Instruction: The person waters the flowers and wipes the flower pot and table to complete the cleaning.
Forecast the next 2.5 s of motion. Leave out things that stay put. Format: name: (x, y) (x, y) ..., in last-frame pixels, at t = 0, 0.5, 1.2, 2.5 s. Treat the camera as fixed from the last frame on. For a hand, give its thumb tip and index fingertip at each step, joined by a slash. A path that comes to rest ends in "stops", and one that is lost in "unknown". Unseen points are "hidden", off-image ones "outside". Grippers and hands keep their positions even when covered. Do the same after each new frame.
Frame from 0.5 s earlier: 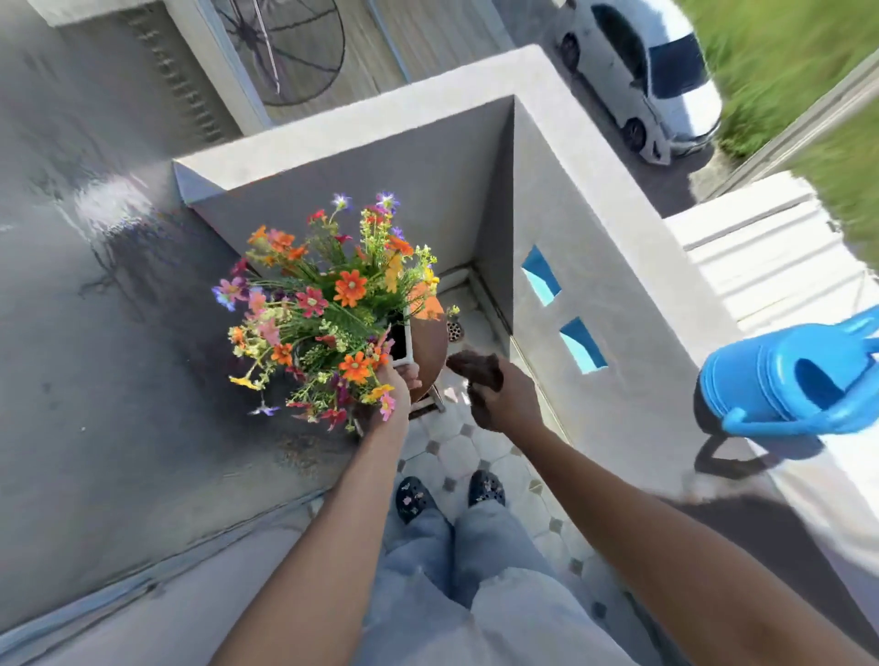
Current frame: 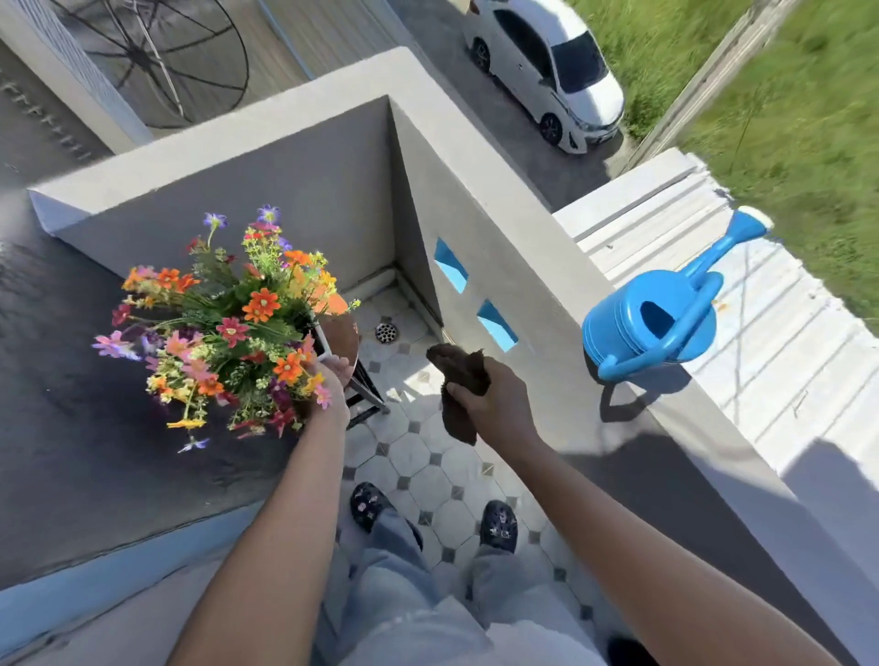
white flowerpot with colorful flowers: (247, 336) (320, 355) (320, 355) hidden
brown cloth: (460, 382) (834, 301) (837, 308) (451, 357)
blue watering can: (654, 323) (654, 323) (622, 315) (414, 368)
left hand: (321, 358)/(346, 362) (693, 318)/(704, 324) (662, 292)/(682, 306) (420, 366)/(420, 371)
right hand: (451, 386)/(466, 372) (833, 315)/(832, 301) (835, 318)/(839, 313) (451, 362)/(452, 356)

